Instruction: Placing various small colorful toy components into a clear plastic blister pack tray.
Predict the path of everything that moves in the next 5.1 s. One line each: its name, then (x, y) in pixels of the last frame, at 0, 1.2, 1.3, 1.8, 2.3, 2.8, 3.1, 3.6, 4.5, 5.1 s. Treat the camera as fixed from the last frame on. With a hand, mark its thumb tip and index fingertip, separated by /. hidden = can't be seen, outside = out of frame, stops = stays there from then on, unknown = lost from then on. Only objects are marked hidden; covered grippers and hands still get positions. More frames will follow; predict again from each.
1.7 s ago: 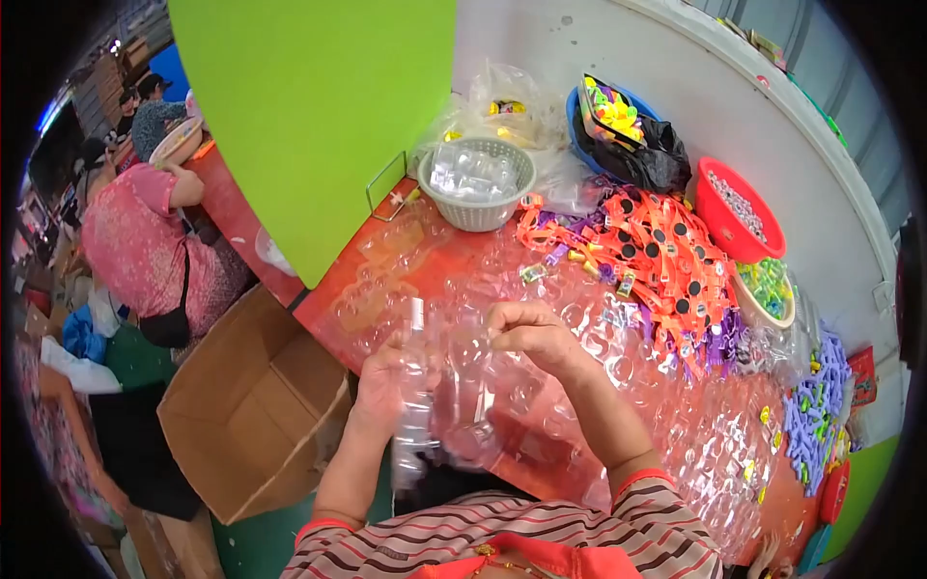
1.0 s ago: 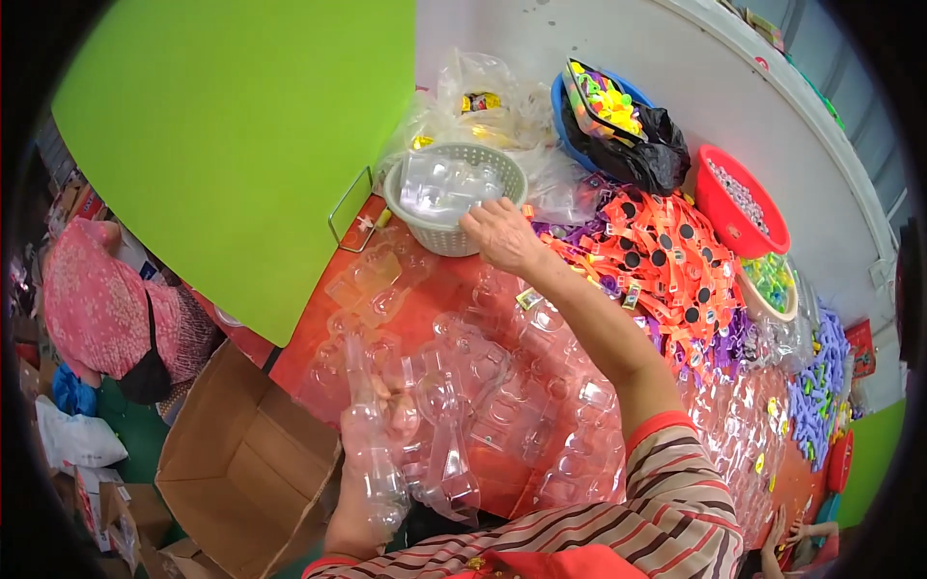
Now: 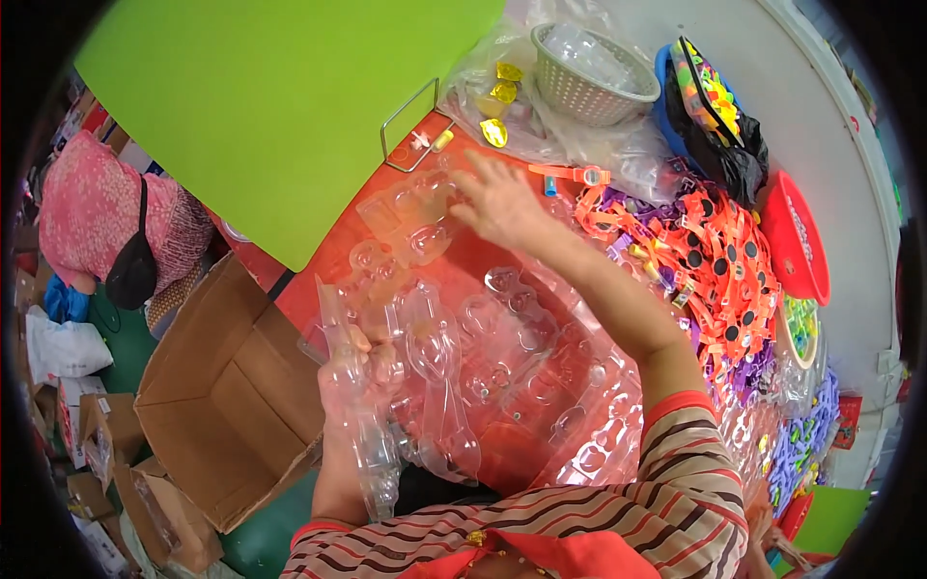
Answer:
clear plastic blister tray: (358, 405) (305, 438) (311, 429) (325, 421) (363, 420) (307, 443) (346, 452) (362, 410) (358, 392) (577, 428)
clear plastic blister tray: (435, 379) (372, 409) (376, 399) (380, 398) (399, 383) (316, 324) (341, 300) (344, 291) (365, 282) (355, 297)
clear plastic blister tray: (413, 210) (377, 264) (391, 239) (390, 228) (371, 257) (371, 257) (371, 257) (403, 207) (430, 200) (432, 209)
left hand: (347, 354)/(363, 344) (293, 397)/(297, 387) (282, 385)/(299, 386) (297, 403)/(304, 388) (315, 402)/(314, 382) (256, 439)/(253, 433) (316, 425)/(317, 422) (367, 343)/(361, 343) (356, 342)/(359, 337) (478, 412)/(491, 350)
right hand: (461, 206)/(461, 172) (442, 240)/(407, 223) (456, 208)/(418, 194) (409, 257)/(388, 229) (375, 350)/(372, 320) (362, 357)/(335, 348) (384, 346)/(358, 336) (403, 216)/(409, 173) (442, 232)/(442, 193) (616, 416)/(614, 374)

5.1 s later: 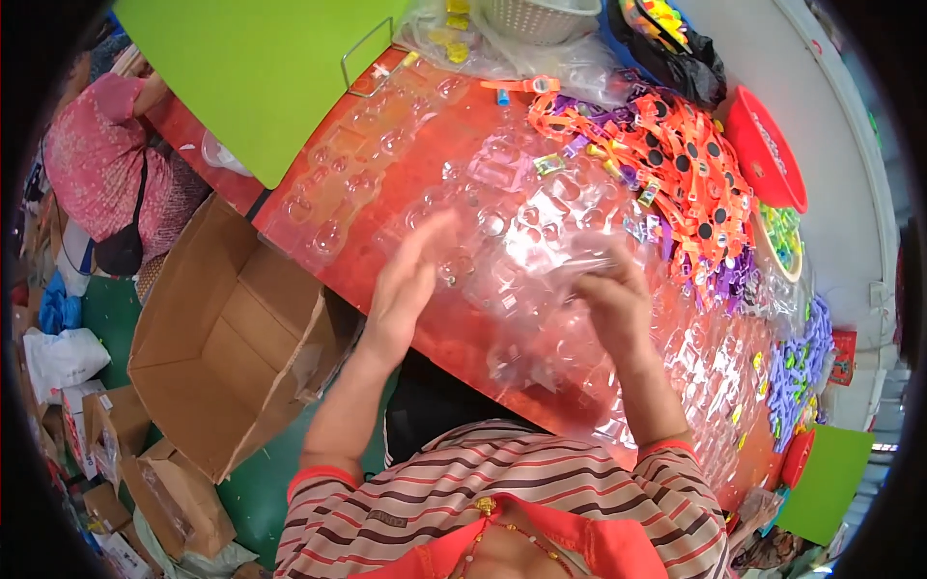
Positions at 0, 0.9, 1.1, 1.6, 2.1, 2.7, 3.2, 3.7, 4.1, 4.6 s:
clear plastic blister tray: (543, 297) (672, 279) (665, 262) (611, 204) (496, 159) (462, 151) (478, 111) (447, 74) (457, 95) (453, 123)
orange toy watch: (529, 85) (529, 85) (529, 85) (529, 85) (529, 85) (505, 95) (582, 63) (624, 114) (591, 127) (574, 129)
left hand: (431, 265)/(443, 213) (544, 206)/(550, 165) (561, 173)/(555, 137) (556, 132)/(554, 110) (439, 181)/(429, 168) (445, 168)/(451, 156) (467, 141)/(464, 129) (447, 41)/(458, 39) (470, 86)/(487, 98) (483, 104)/(511, 98)
right hand: (581, 281)/(573, 238) (679, 279)/(679, 253) (669, 272)/(669, 246) (630, 200)/(622, 175) (580, 144)/(565, 123) (513, 103)/(517, 86) (583, 68)/(577, 57) (638, 113)/(625, 97) (604, 122)/(591, 109) (585, 123)/(574, 109)

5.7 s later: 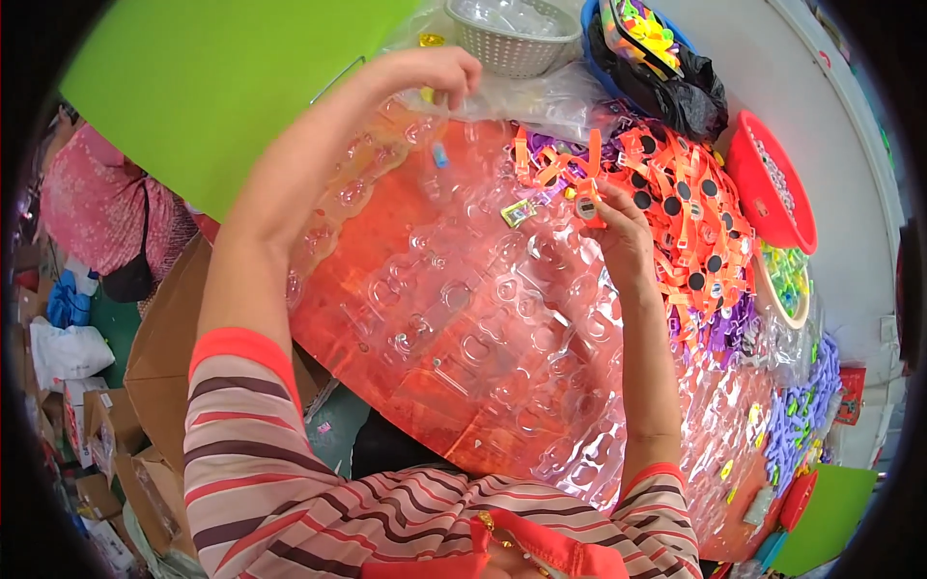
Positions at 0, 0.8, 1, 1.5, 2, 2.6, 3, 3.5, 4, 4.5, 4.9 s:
clear plastic blister tray: (442, 145) (397, 259) (419, 270) (405, 283) (400, 235) (422, 200) (419, 208) (422, 225) (465, 210) (467, 214) (528, 169)
orange toy watch: (588, 203) (451, 252) (431, 324) (417, 290) (486, 157) (467, 206) (471, 212) (472, 231) (511, 226) (529, 230) (586, 208)
left hand: (461, 98)/(462, 95) (362, 268)/(369, 248) (370, 297)/(378, 280) (360, 317)/(370, 297) (361, 247)/(365, 230) (388, 243)/(391, 229) (386, 255)/(388, 236) (393, 275)/(393, 253) (421, 250)/(424, 230) (426, 241)/(434, 226) (438, 161)/(454, 145)
right hand: (600, 202)/(592, 181) (498, 255)/(483, 230) (479, 305)/(458, 293) (458, 302)/(436, 277) (513, 187)/(507, 156) (500, 198)/(476, 187) (489, 206)/(482, 181) (492, 212)/(484, 200) (520, 217)/(515, 200) (548, 197)/(531, 188) (612, 177)/(597, 162)

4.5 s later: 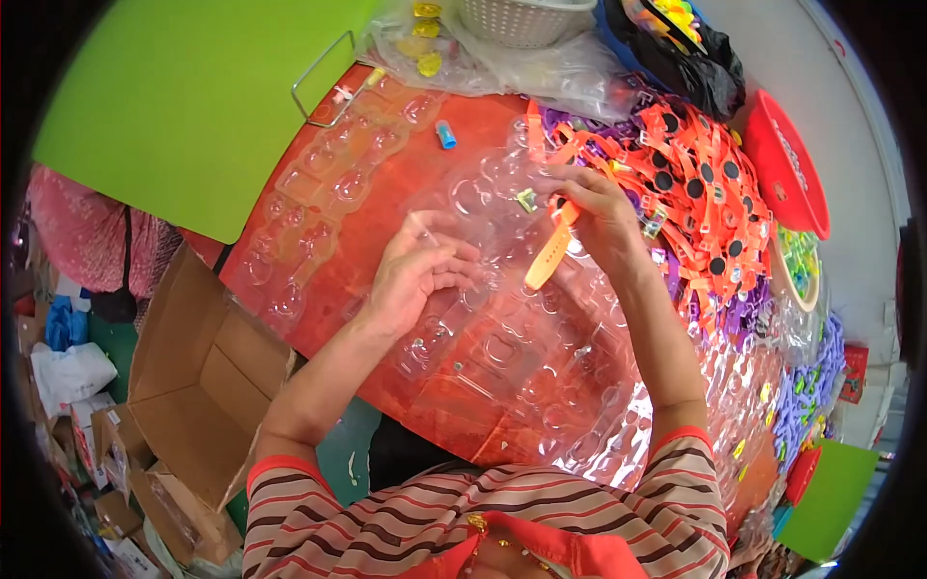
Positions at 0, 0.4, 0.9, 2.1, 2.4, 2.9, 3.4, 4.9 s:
clear plastic blister tray: (485, 203) (551, 149) (480, 160) (460, 141) (452, 137) (437, 140) stops
orange toy watch: (562, 224) (623, 197) (550, 189) (496, 139) (493, 133) (478, 136) stops
small blue toy stamp: (446, 135) (445, 125) (443, 112) (443, 130) stops
left hand: (440, 235)/(446, 216) (442, 139)/(459, 121) (423, 113)/(452, 98) (407, 322)/(414, 285) (423, 321)/(425, 284) (427, 206)/(428, 174) (433, 196)/(431, 169) (441, 205)/(443, 154)
right hand: (572, 181)/(552, 170) (639, 158)/(621, 140) (554, 152)/(541, 145) (502, 112)/(493, 107) (500, 103)/(508, 88) (519, 221)/(517, 202) (534, 233)/(538, 212) (625, 451)/(634, 436)

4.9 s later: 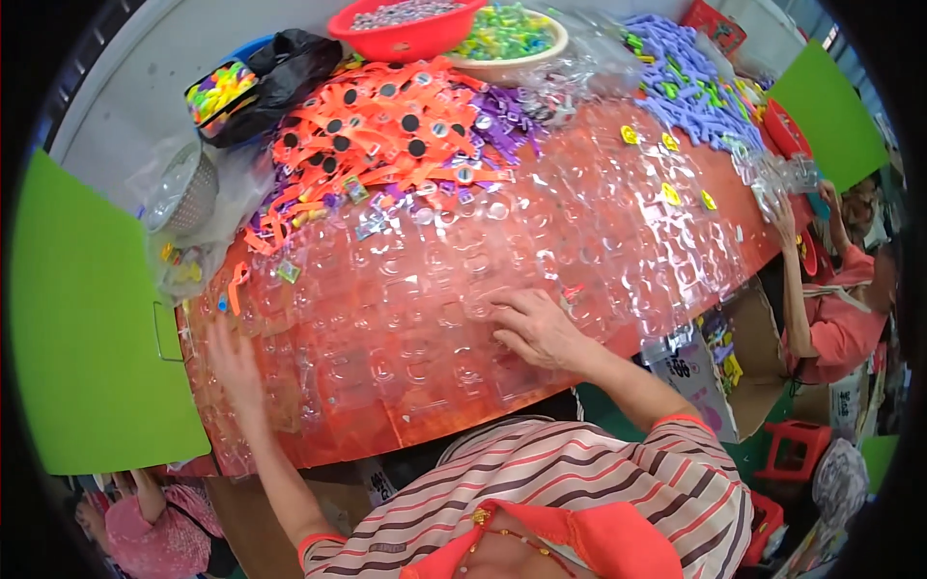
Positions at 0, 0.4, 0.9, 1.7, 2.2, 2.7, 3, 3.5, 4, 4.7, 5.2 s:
rectangular tub of colorful toy pacifiers: (222, 96) (222, 96) (222, 96) (222, 96) (222, 96) (222, 96) (222, 96) (222, 96) (221, 93) (219, 95) (205, 175)
left hand: (244, 341)/(220, 320) (471, 364)/(460, 319) (455, 338)/(453, 272) (466, 220)/(482, 155) (430, 266)/(430, 226) (411, 297)/(409, 271) (375, 263)/(369, 235) (299, 191)/(293, 173) (215, 114)/(198, 112) (196, 126)/(207, 123) (192, 234)/(202, 215)
right hand: (497, 336)/(492, 319) (508, 345)/(491, 314) (479, 96)/(470, 80) (447, 76)/(445, 59) (472, 68)/(487, 65) (478, 81)/(466, 78) (478, 64)/(476, 61) (471, 55)/(474, 54) (421, 52)/(412, 20) (420, 57)/(414, 22) (346, 106)/(359, 75)

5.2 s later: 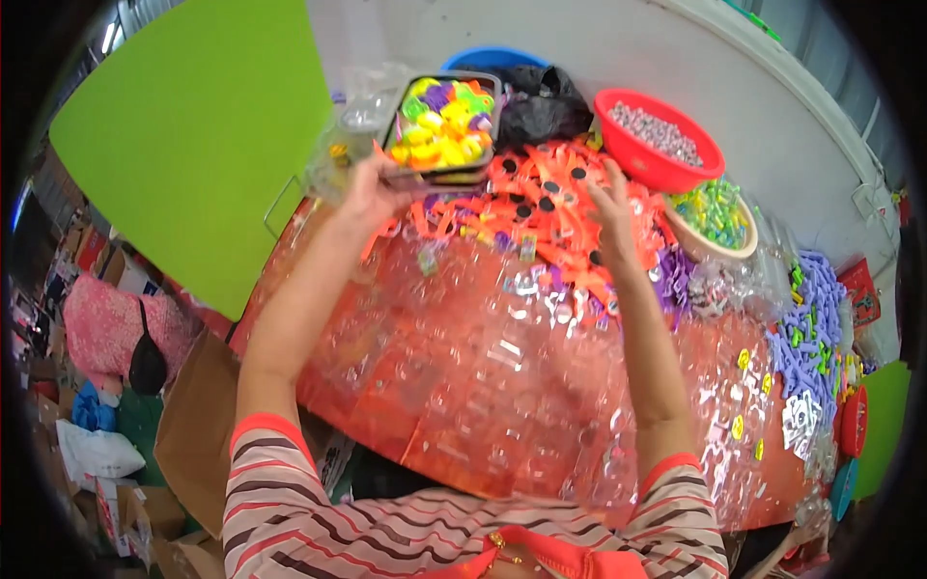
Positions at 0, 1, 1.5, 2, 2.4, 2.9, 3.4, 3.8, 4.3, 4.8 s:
rectangular tub of colorful toy pacifiers: (443, 126) (375, 417) (353, 426) (362, 405) (363, 403) (349, 393) (333, 410) (282, 407) (289, 407) (303, 430)
yellow toy pacifier: hidden hidden (365, 424) (380, 375) (364, 388) (439, 281) (389, 363) (400, 324) (335, 331) (319, 334)
purple toy pacifier: hidden hidden hidden (388, 387) (342, 390) (291, 391) (291, 391) (291, 391) (291, 391) (311, 426)
left hand: (396, 160)/(414, 153) (346, 441)/(344, 391) (322, 455)/(323, 412) (336, 432)/(333, 388) (336, 429)/(337, 384) (321, 425)/(322, 384) (304, 440)/(303, 401) (258, 442)/(268, 424) (270, 440)/(266, 409) (280, 462)/(278, 432)
right hand: (593, 182)/(613, 162) (433, 445)/(424, 407) (378, 433)/(378, 416) (397, 375)/(391, 368) (389, 395)/(374, 385) (440, 275)/(433, 272) (402, 355)/(388, 350) (405, 319)/(395, 312) (349, 323)/(335, 314) (339, 435)/(322, 416)

